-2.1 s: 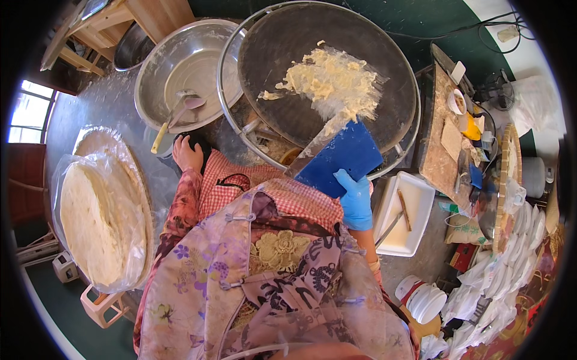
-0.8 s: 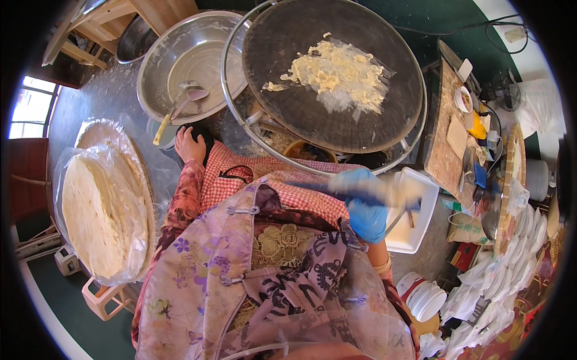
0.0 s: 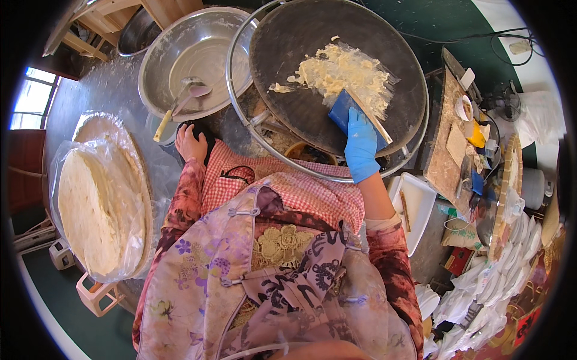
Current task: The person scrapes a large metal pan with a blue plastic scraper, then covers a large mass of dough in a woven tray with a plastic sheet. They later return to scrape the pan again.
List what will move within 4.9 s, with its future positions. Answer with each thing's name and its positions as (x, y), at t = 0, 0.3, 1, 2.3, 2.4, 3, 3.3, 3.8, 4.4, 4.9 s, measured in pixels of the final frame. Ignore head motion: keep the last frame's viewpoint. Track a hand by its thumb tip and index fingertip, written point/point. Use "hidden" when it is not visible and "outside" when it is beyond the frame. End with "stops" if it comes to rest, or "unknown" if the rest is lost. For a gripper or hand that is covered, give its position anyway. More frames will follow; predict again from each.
blue plastic scraper: (355, 117) (359, 135) (392, 148) (385, 179) (385, 179) (385, 178) (386, 177) (387, 177) (387, 176) (370, 135)
right hand: (357, 126)/(354, 111) (358, 147)/(356, 132) (404, 155)/(400, 148) (378, 189)/(383, 182) (381, 189)/(382, 182) (390, 187)/(378, 178) (390, 186)/(379, 178) (390, 186)/(380, 178) (383, 187)/(380, 178) (371, 153)/(375, 143)

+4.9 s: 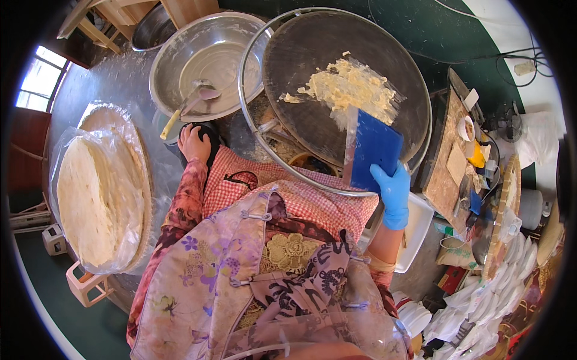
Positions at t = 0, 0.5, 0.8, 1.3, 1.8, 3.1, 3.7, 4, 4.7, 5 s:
blue plastic scraper: (373, 150) (300, 114) (305, 124) (381, 137) (389, 144) (351, 153) (375, 142) (376, 146) (343, 147) (390, 102)
right hand: (373, 167)/(378, 159) (320, 129)/(316, 119) (326, 139)/(322, 129) (386, 153)/(384, 135) (396, 163)/(397, 143) (350, 160)/(349, 147) (384, 163)/(381, 144) (386, 164)/(384, 144) (363, 167)/(355, 145) (398, 119)/(394, 103)

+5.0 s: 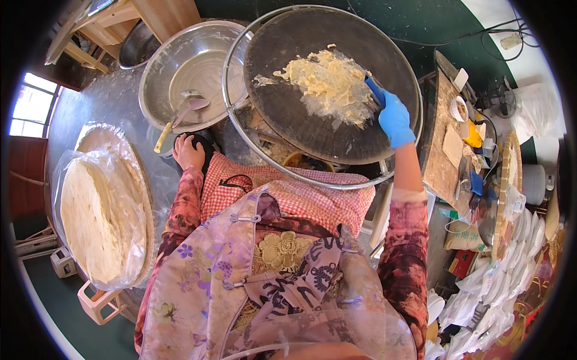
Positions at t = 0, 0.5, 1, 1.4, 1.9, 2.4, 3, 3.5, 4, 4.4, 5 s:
blue plastic scraper: (376, 91) (352, 110) (362, 116) (357, 118) (369, 116) (320, 98) (322, 131) (355, 148) hidden hidden hidden
right hand: (386, 106)/(380, 91) (370, 125)/(357, 109) (380, 132)/(370, 113) (357, 127)/(354, 112) (382, 135)/(377, 115) (325, 108)/(320, 95) (317, 140)/(316, 131) (355, 173)/(361, 154) unknown

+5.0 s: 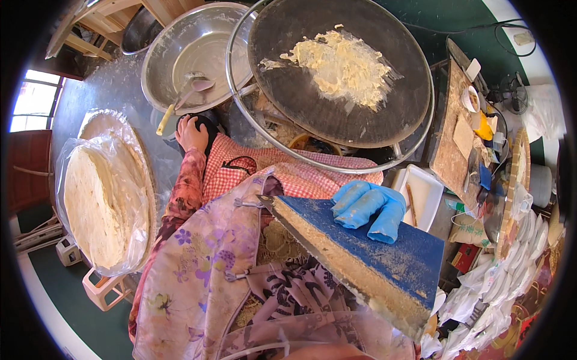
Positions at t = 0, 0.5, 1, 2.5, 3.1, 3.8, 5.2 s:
blue plastic scraper: hidden (370, 192) (363, 160) (333, 153) (405, 98) (389, 84) (373, 131)

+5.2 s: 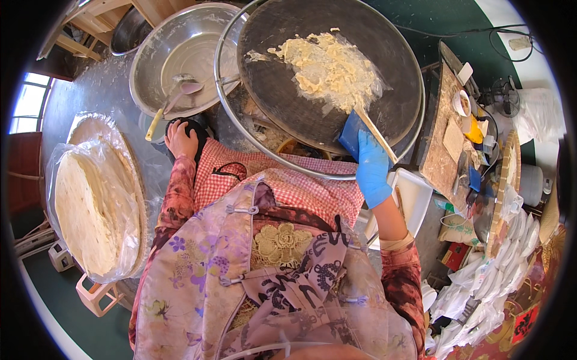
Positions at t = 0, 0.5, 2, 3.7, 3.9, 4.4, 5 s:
blue plastic scraper: (363, 137) (319, 103) (334, 100) (300, 59) (308, 76) (348, 36) (303, 79)
right hand: (369, 152)/(364, 130) (344, 122)/(325, 96) (339, 114)/(335, 93) (318, 69)/(313, 64) (329, 84)/(317, 75) (358, 49)/(357, 45) (323, 90)/(309, 79)

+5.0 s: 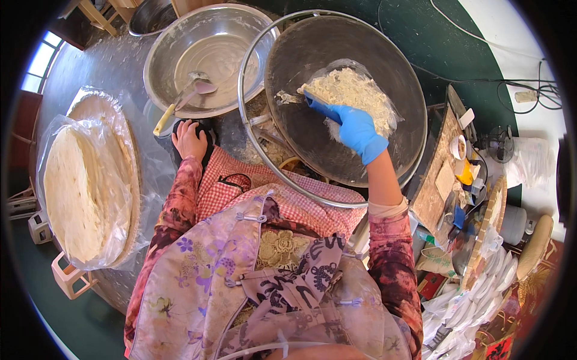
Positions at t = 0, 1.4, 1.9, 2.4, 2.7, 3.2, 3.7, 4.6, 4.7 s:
blue plastic scraper: (323, 107) (398, 125) (381, 105) (352, 128) (333, 145) (367, 132) (388, 142) (335, 90) (328, 94)
right hand: (340, 121)/(328, 108) (398, 142)/(397, 129) (388, 122)/(385, 117) (364, 148)/(356, 135) (353, 166)/(341, 148) (369, 144)/(369, 127) (391, 160)/(390, 146) (349, 111)/(344, 105) (345, 115)/(336, 107)

